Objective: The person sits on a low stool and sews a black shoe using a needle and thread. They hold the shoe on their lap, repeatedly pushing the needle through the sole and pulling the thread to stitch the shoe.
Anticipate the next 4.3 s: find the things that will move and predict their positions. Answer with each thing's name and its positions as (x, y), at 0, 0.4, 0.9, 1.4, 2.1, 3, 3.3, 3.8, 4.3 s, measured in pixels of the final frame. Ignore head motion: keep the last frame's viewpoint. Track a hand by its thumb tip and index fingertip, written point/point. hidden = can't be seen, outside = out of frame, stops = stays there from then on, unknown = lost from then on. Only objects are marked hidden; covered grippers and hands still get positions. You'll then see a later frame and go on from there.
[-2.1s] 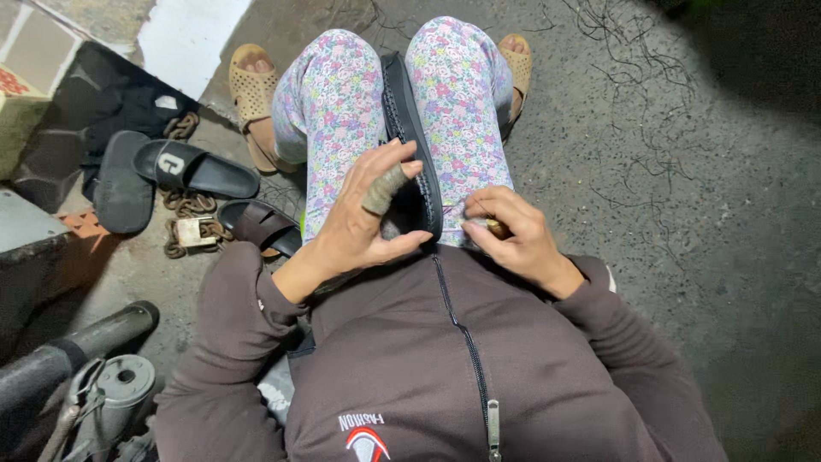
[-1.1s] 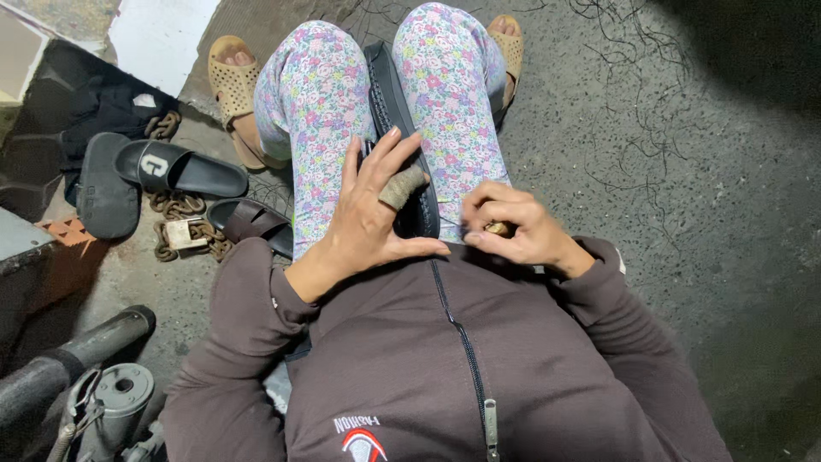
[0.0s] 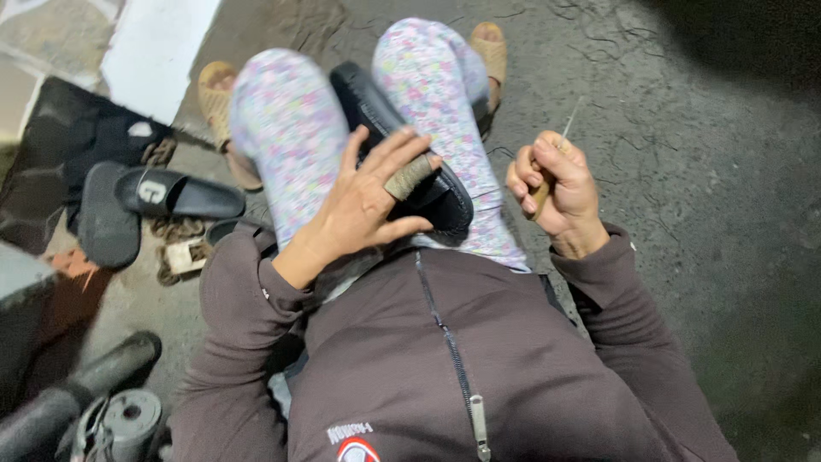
black sandal with stitched sole: (395, 151) (400, 158) (400, 159) (401, 157) (403, 175) (421, 162) (420, 163) (416, 162) (433, 115)
wooden-handled awl: (549, 173) (550, 155) (542, 154) (542, 153) (543, 172) (628, 151) (628, 141) (565, 107) (595, 51)
black sewing thread: (479, 189) (491, 176) (491, 174) (491, 173) (478, 194) (522, 176) (542, 168) hidden hidden
left hand: (436, 228)/(439, 158) (461, 200)/(459, 155) (460, 199)/(444, 169) (463, 196)/(437, 176) (443, 217)/(436, 171) (480, 191)/(480, 170) (489, 199)/(493, 167) (492, 204)/(481, 191) (426, 105)/(402, 70)
right hand: (536, 142)/(540, 163) (542, 118)/(540, 141) (534, 120)/(530, 139) (533, 119)/(529, 139) (529, 140)/(529, 163) (639, 138)/(618, 166) (644, 121)/(627, 151) (561, 64)/(558, 98) (548, 46)/(541, 25)

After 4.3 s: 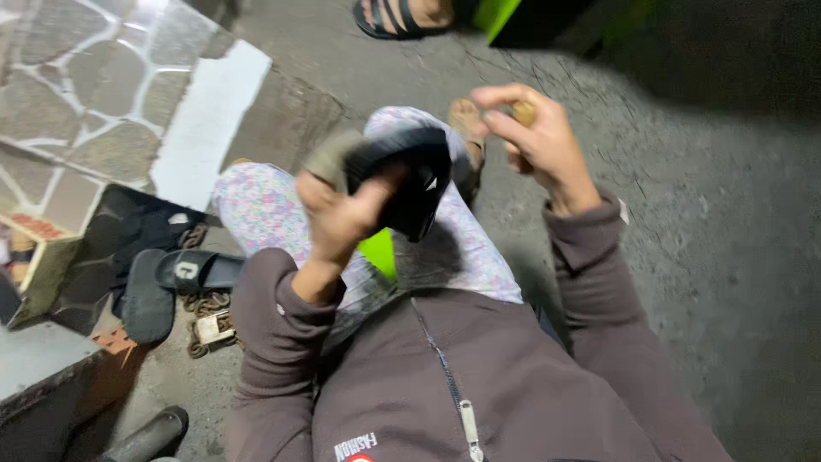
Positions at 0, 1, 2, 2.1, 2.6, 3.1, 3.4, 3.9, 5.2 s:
black sandal with stitched sole: (400, 173) (374, 121) (389, 238) (390, 230) (398, 235) (386, 230) (380, 211) stops
wooden-handled awl: (522, 113) (465, 175) (384, 167) (376, 163) (393, 145) (368, 150) (419, 153) (425, 201) (431, 187)
black sewing thread: hidden hidden (438, 280) (410, 270) (306, 234) (319, 237) (328, 217) stops
left hand: (394, 167)/(373, 144) (423, 211)/(404, 195) (413, 293)/(429, 286) (424, 280)/(432, 278) (141, 292)/(150, 270) (217, 209)/(218, 184) (368, 180)/(368, 145) (386, 179)/(384, 155) (395, 171)/(363, 165)
right hand: (485, 114)/(479, 101) (428, 176)/(443, 141) (376, 213)/(374, 202) (370, 201)/(368, 199) (377, 174)/(394, 175) (350, 171)/(360, 166) (394, 163)/(390, 133) (421, 208)/(397, 185) (443, 191)/(406, 183)

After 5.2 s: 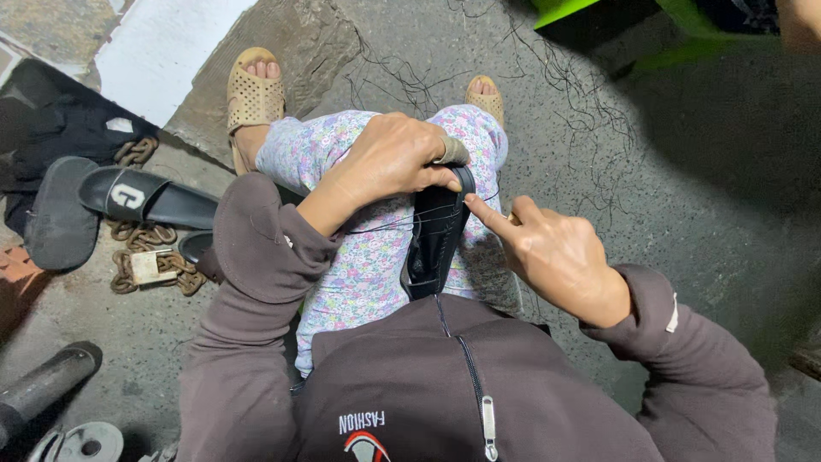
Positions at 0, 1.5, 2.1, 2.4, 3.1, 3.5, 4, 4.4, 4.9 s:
wooden-handled awl: (503, 218) (493, 210) (492, 210) (512, 212) (507, 235) (485, 251) (642, 228) (768, 209) (498, 208)
black sewing thread: (391, 225) (440, 216) (349, 225) (453, 216) (488, 207) (489, 205) (491, 206) (570, 192) (473, 207)
left hand: (470, 189)/(430, 168) (416, 232)/(402, 241) (443, 215)/(437, 208) (445, 214)/(448, 187) (437, 224)/(435, 224) (446, 226)/(444, 224) (431, 215)/(433, 220) (431, 213)/(436, 194) (430, 229)/(416, 235)
right hand: (515, 227)/(474, 204) (493, 212)/(465, 204) (492, 212)/(462, 204) (504, 225)/(473, 201) (475, 243)/(482, 215) (460, 254)/(453, 237) (514, 229)/(500, 219) (802, 183)/(763, 194) (477, 212)/(477, 205)

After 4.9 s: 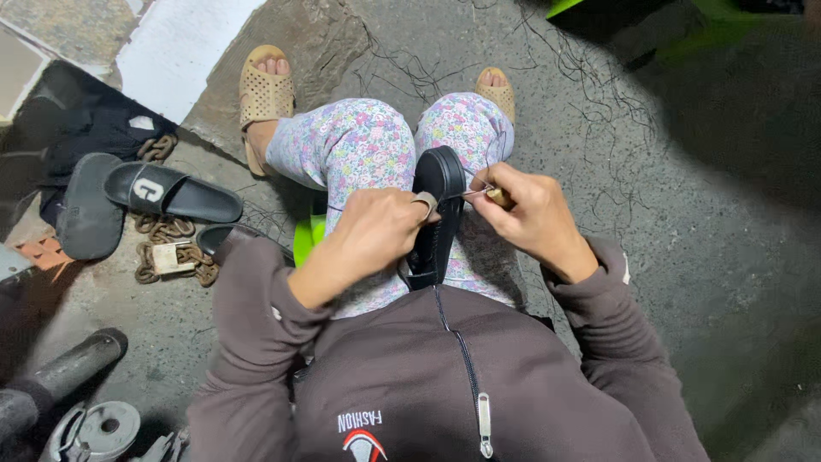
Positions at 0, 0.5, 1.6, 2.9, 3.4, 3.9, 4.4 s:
wooden-handled awl: (495, 194) (501, 191) hidden (498, 195) (479, 190) (484, 190) (486, 192)
black sewing thread: (470, 193) (473, 190) (394, 176) (392, 194) (392, 194) (435, 197) (337, 205)
left hand: (427, 215)/(413, 221) (420, 78)/(441, 113) (149, 81)/(182, 92) (462, 167)/(421, 153) (462, 167)/(425, 148) (433, 209)/(416, 209) (435, 194)/(443, 186)
right hand: (474, 198)/(473, 190) (465, 201)/(466, 202) (520, 221)/(497, 191) (514, 205)/(468, 180) (485, 194)/(455, 186) (485, 194)/(463, 188) (489, 196)/(464, 186)

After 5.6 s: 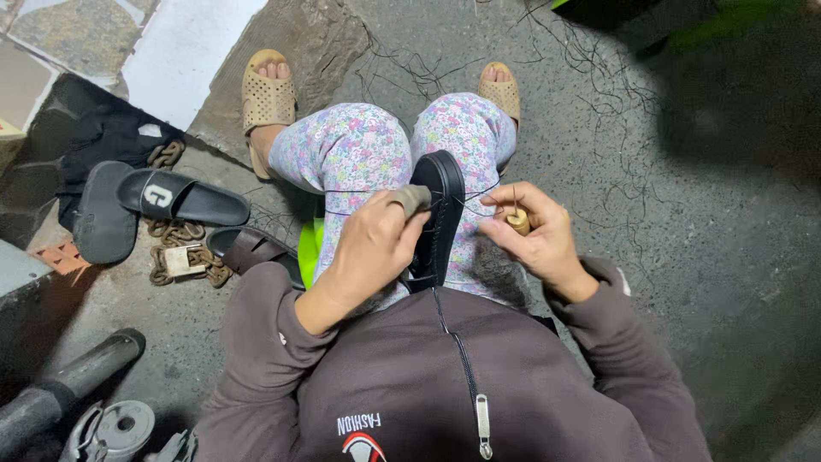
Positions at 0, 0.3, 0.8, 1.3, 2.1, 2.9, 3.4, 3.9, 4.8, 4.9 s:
wooden-handled awl: (517, 219) (466, 257) (537, 213) (617, 163) (500, 171) (492, 185) (487, 194) (492, 190) (473, 184) (469, 184)
black sewing thread: (477, 195) (477, 193) (477, 194) (480, 200) (431, 162) (379, 170) (352, 174) (413, 187) stops
left hand: (429, 215)/(424, 210) (448, 219)/(439, 214) (421, 204)/(416, 212) (423, 202)/(425, 191) (415, 53)/(408, 53) (394, 210)/(406, 201) (259, 120)/(251, 112) (444, 170)/(424, 156) (446, 160)/(413, 157) (446, 163)/(413, 158)
right hand: (482, 229)/(487, 204) (445, 256)/(438, 243) (495, 210)/(488, 206) (639, 143)/(626, 118) (462, 195)/(465, 195) (489, 180)/(471, 152) (496, 201)/(462, 180) (496, 196)/(456, 181) (480, 186)/(453, 185) (473, 186)/(451, 185)

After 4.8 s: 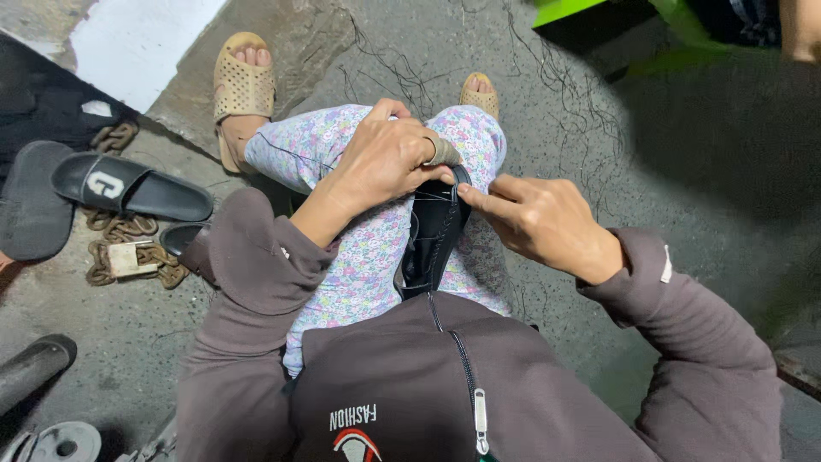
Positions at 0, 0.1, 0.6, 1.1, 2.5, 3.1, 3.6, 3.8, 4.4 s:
black sandal with stitched sole: (434, 231) (434, 232) (434, 240) (439, 234) (439, 238) (450, 235) (447, 239) (439, 237) (440, 238)
wooden-handled awl: (485, 199) (483, 199) (491, 202) (497, 205) (491, 203) (561, 208) (517, 221) (474, 248) (485, 227)
black sewing thread: (430, 198) (430, 198) (422, 225) (447, 205) (442, 201) (498, 205) (472, 216) (497, 210) (495, 212)
left hand: (454, 172)/(421, 166) (457, 176)/(422, 167) (444, 228)/(439, 236) (442, 222)/(445, 191) (434, 212)/(430, 215) (452, 186)/(451, 137) (448, 221)/(446, 211) (462, 222)/(454, 229) (440, 205)/(440, 207)
right hand: (491, 201)/(465, 198) (486, 201)/(464, 199) (492, 205)/(468, 201) (501, 212)/(470, 196) (483, 204)/(464, 201) (574, 226)/(523, 199) (477, 222)/(477, 213) (466, 250)/(453, 242) (488, 231)/(485, 230)

